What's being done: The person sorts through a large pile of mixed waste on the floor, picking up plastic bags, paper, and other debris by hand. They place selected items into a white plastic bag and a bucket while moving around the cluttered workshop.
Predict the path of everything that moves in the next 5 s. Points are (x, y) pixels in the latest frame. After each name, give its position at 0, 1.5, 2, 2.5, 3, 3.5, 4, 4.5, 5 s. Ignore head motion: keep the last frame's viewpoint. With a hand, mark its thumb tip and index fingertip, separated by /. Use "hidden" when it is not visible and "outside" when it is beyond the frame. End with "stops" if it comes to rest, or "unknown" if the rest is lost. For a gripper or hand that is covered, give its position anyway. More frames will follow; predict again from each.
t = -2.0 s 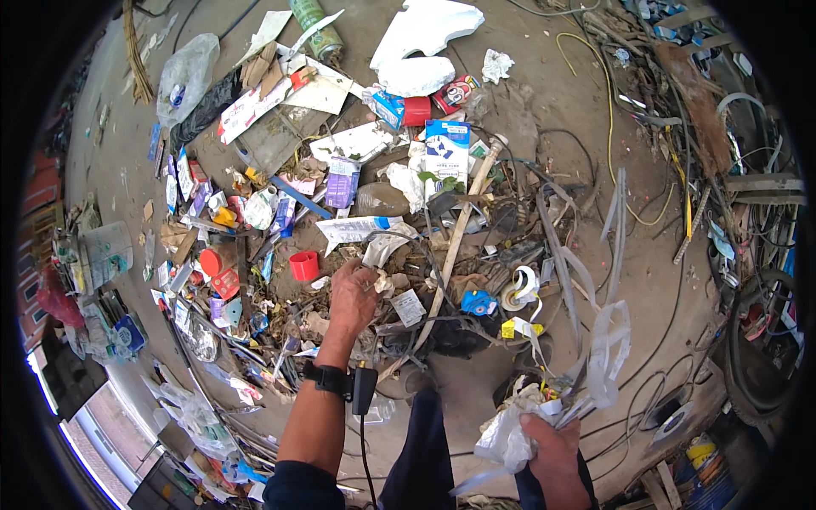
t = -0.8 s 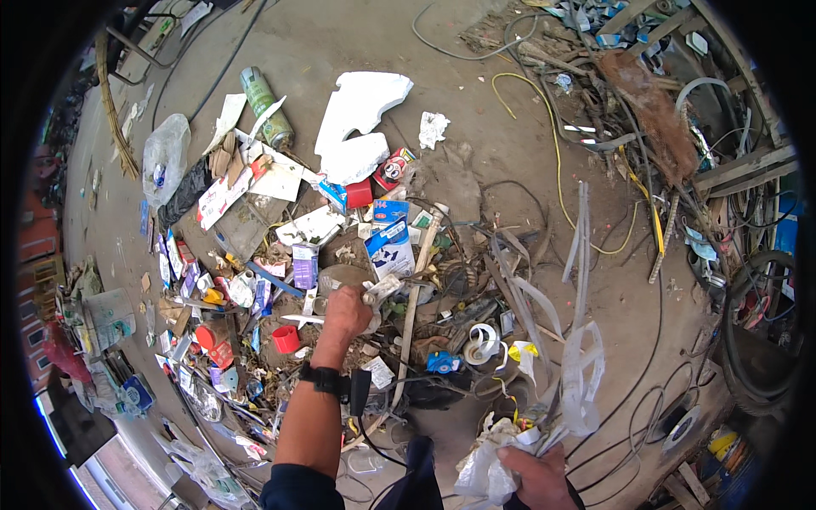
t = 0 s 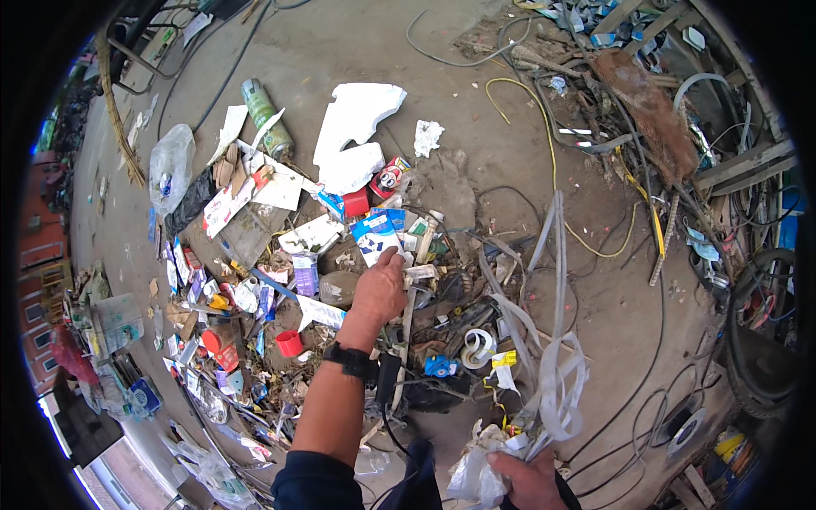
bundle of white plastic bags and straps: (497, 459) (482, 473) (484, 473) (503, 455) (496, 454) (488, 455) (478, 453) (471, 451) (467, 438)
crumpled dirty white wrapper: (408, 272) (475, 445) (483, 444) (515, 424) (509, 424) (500, 424) (489, 424) (481, 421) hidden
small blue plastic piece: (440, 367) (440, 367) (440, 367) (445, 366) (416, 378) (397, 363) (370, 369) (356, 372) (331, 363)
left hand: (394, 284)/(399, 264) (460, 463)/(469, 447) (464, 453)/(476, 441) (444, 380)/(435, 362) (419, 387)/(405, 369) (402, 380)/(392, 377) (380, 382)/(361, 368) (353, 379)/(354, 366) (312, 355)/(311, 342)
right hand: (491, 458)/(497, 440) (477, 472)/(475, 446) (479, 466)/(476, 447) (503, 451)/(511, 429) (495, 452)/(503, 428) (487, 452)/(494, 427) (477, 451)/(486, 425) (469, 448)/(481, 417) (470, 441)/(478, 410)

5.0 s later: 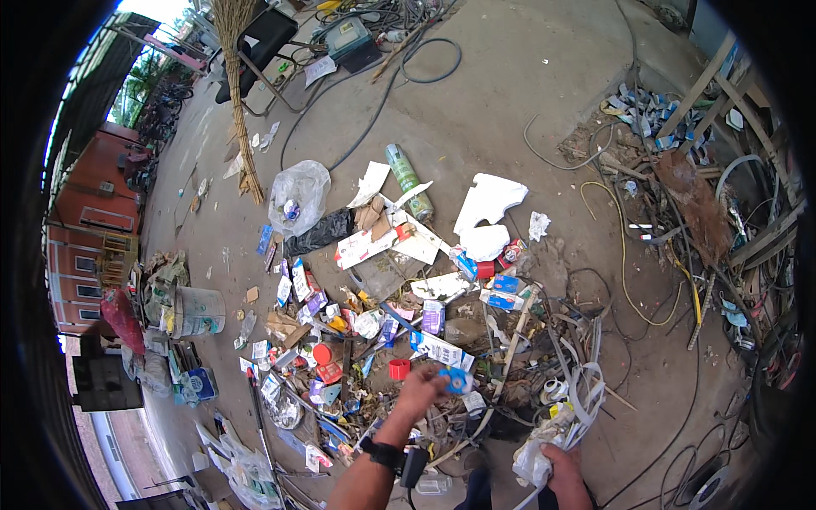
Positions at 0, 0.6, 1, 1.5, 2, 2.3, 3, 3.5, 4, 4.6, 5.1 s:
bundle of white plastic bags and straps: (542, 449) (559, 487) outside hidden hidden outside outside outside outside (650, 509) (700, 464)
small blue plastic piece: (455, 380) (274, 101) (326, 89) stops
left hand: (440, 373)/(436, 365) (404, 474)/(404, 466) outside unknown
right hand: (545, 449)/(553, 429) (558, 495)/(569, 458) outside unknown

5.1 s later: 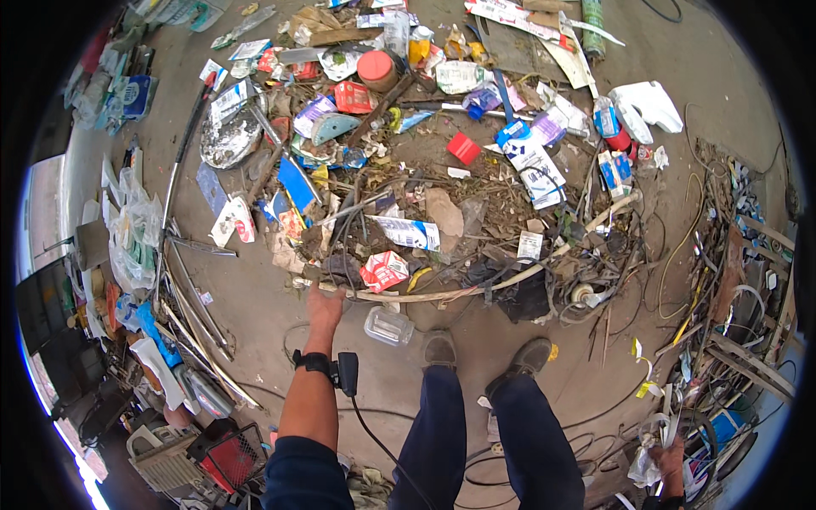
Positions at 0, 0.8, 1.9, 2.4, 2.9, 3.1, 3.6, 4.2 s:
bundle of white plastic bags and straps: (650, 453) (636, 485) (604, 498) (608, 492) (602, 498) (604, 495) (629, 493) (680, 496)
tangled black cable: (342, 249) (173, 294) (530, 260) (537, 267) (538, 345) (506, 359) (126, 485) hidden
long pale curved stick: (491, 287) (518, 176) (669, 228) stops
left hand: (343, 287)/(315, 278) (155, 255)/(164, 250) (518, 277)/(518, 270) (526, 287)/(523, 286) (494, 351)/(501, 338) (454, 371)/(449, 352) (52, 354)/(90, 382) unknown
right hand: (652, 452)/(657, 431) (639, 487)/(645, 469) (602, 502)/(611, 487) (604, 496)/(612, 482) (602, 498)/(607, 487) (602, 499)/(608, 488) (631, 494)/(638, 479) (685, 497)/(692, 482)

